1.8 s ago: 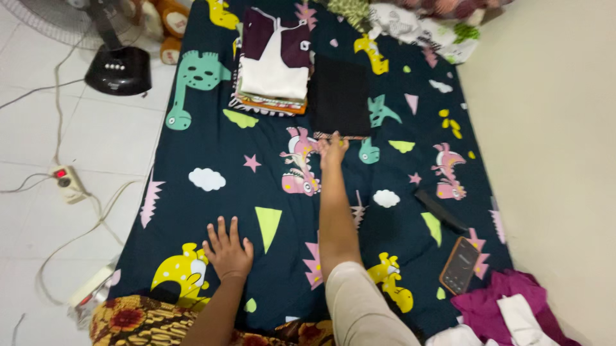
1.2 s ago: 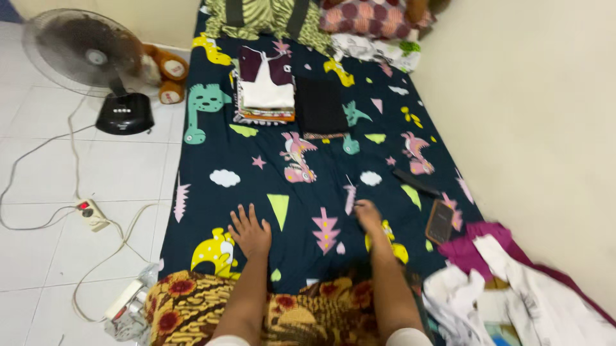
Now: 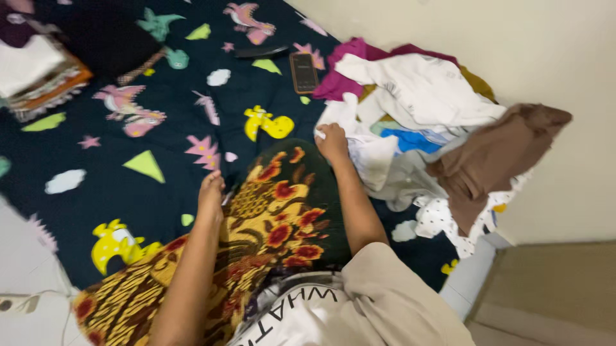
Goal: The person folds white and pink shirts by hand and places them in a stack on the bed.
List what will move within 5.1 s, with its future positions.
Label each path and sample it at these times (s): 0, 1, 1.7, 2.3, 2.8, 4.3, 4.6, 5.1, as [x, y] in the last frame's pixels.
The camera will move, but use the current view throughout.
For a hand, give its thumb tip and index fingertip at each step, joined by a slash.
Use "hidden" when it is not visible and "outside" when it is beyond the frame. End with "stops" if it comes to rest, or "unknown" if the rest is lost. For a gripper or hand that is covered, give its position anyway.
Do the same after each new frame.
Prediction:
plain white shirt: [358, 144] [367, 175] [222, 129] [188, 186] [181, 187] [186, 176] stops
left hand: [220, 178]/[220, 172] [360, 160]/[362, 149] [190, 148]/[175, 140] [164, 211]/[155, 201] [144, 195]/[109, 204] [209, 209]/[211, 186] [188, 189]/[182, 182] [161, 198]/[163, 176]
right hand: [318, 138]/[319, 131] [399, 140]/[384, 131] [250, 111]/[261, 106] [207, 191]/[203, 173] [200, 184]/[196, 178] [198, 166]/[193, 161] [200, 156]/[191, 157] [197, 153]/[192, 151]

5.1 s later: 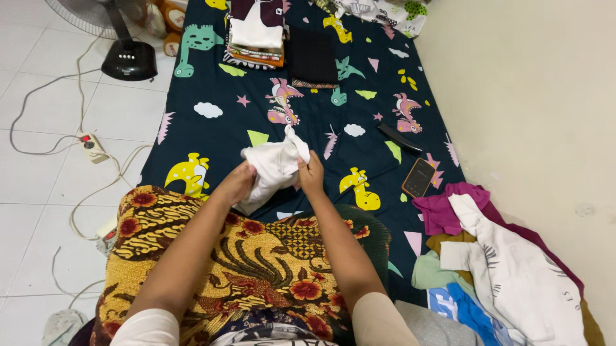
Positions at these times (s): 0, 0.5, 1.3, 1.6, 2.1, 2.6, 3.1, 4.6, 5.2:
plain white shirt: [273, 169] [277, 173] [268, 185] [265, 184] [255, 192] [275, 143] [300, 146] [280, 155] [272, 161]
left hand: [254, 166]/[265, 153] [254, 163]/[258, 153] [276, 184]/[272, 151] [270, 199]/[265, 188] [260, 166]/[258, 170] [170, 105]/[160, 100] [138, 91]/[144, 87] [172, 181]/[172, 180] [218, 150]/[212, 130]
right hand: [300, 158]/[297, 154] [313, 153]/[307, 145] [287, 180]/[282, 180] [281, 190]/[278, 185] [283, 193]/[281, 188] [411, 131]/[405, 117] [468, 126]/[466, 120] [385, 205]/[382, 204] [299, 168]/[296, 165]

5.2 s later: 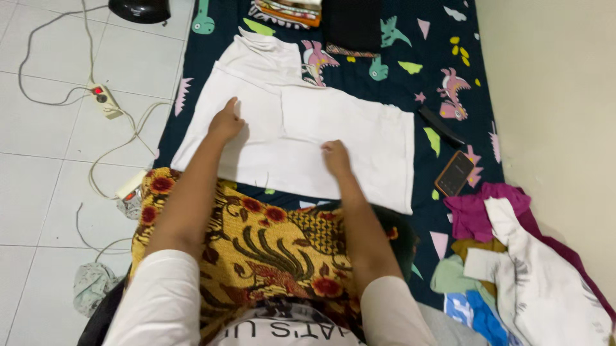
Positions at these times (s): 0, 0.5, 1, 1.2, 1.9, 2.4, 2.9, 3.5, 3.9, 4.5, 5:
plain white shirt: [298, 139] [303, 148] [302, 147] [303, 144] [308, 148] [306, 136] [300, 137] [304, 136] [303, 136] [303, 140] [302, 160]
left hand: [241, 123]/[234, 99] [230, 106]/[213, 96] [233, 99]/[235, 102] [233, 101]/[232, 100] [218, 103]/[225, 104] [226, 135]/[222, 124] [218, 156]/[207, 124] [210, 123]/[221, 120] [218, 86]/[189, 68] [246, 58]/[246, 59] [199, 127]/[204, 131]
right hand: [327, 149]/[324, 146] [282, 116]/[291, 110] [280, 113]/[282, 112] [283, 114]/[283, 111] [277, 121]/[276, 113] [277, 137]/[273, 137] [297, 149]/[293, 140] [404, 149]/[404, 142] [403, 119]/[415, 114] [406, 121]/[408, 118] [424, 159]/[420, 161]

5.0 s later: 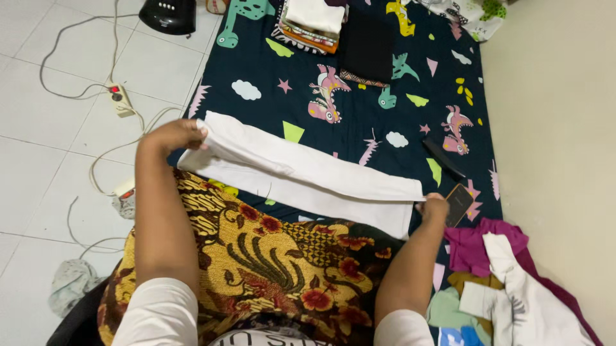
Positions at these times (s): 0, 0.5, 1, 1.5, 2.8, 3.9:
left hand: [207, 132]/[211, 135] [200, 150]/[196, 154] [219, 119]/[202, 113] [203, 112]/[187, 105] [233, 142]/[234, 122] [264, 178]/[270, 147]
right hand: [425, 191]/[421, 191] [413, 208]/[411, 203] [403, 187]/[409, 173] [406, 179]/[409, 176] [285, 153]/[283, 150] [374, 189]/[382, 199]

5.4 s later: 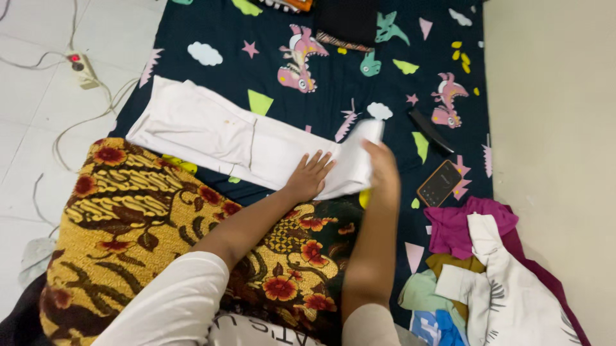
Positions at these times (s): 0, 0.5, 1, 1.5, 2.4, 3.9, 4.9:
plain white shirt: [265, 149] [247, 138] [236, 143] [237, 143] [280, 143] [272, 156] [349, 104]
left hand: [322, 182]/[333, 162] [292, 201]/[294, 205] [274, 162]/[281, 143] [274, 159]/[279, 139] [247, 116]/[253, 119] [263, 157]/[264, 136] [242, 136]/[236, 114]
right hand: [364, 143]/[358, 141] [293, 149]/[291, 141] [317, 157]/[327, 165] [311, 139]/[307, 136] [268, 131]/[274, 111] [308, 148]/[308, 151] [369, 99]/[371, 87]

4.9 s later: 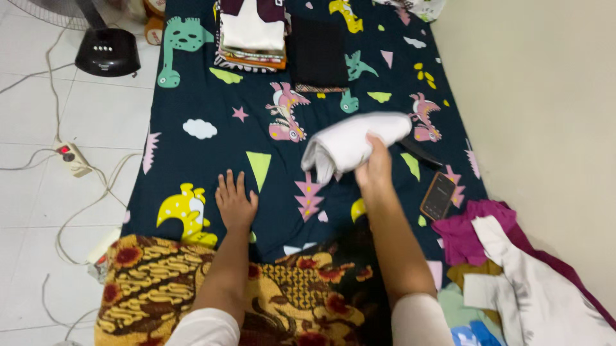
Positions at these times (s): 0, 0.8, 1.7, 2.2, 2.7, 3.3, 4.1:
plain white shirt: [352, 142] [326, 46] [330, 51] stops
white shirt with black print: [534, 298] [534, 298] [534, 298] [534, 298] [534, 298] [571, 308] [457, 216]
left hand: [251, 191]/[240, 172] [256, 199]/[245, 178] [258, 199]/[246, 179] outside outside [421, 283]/[427, 270] [412, 215]/[411, 197]
right hand: [371, 133]/[368, 120] [336, 68]/[335, 65] [306, 186]/[305, 178] [300, 199]/[300, 193] [416, 247]/[421, 236] [526, 304]/[539, 303] [442, 203]/[442, 190]

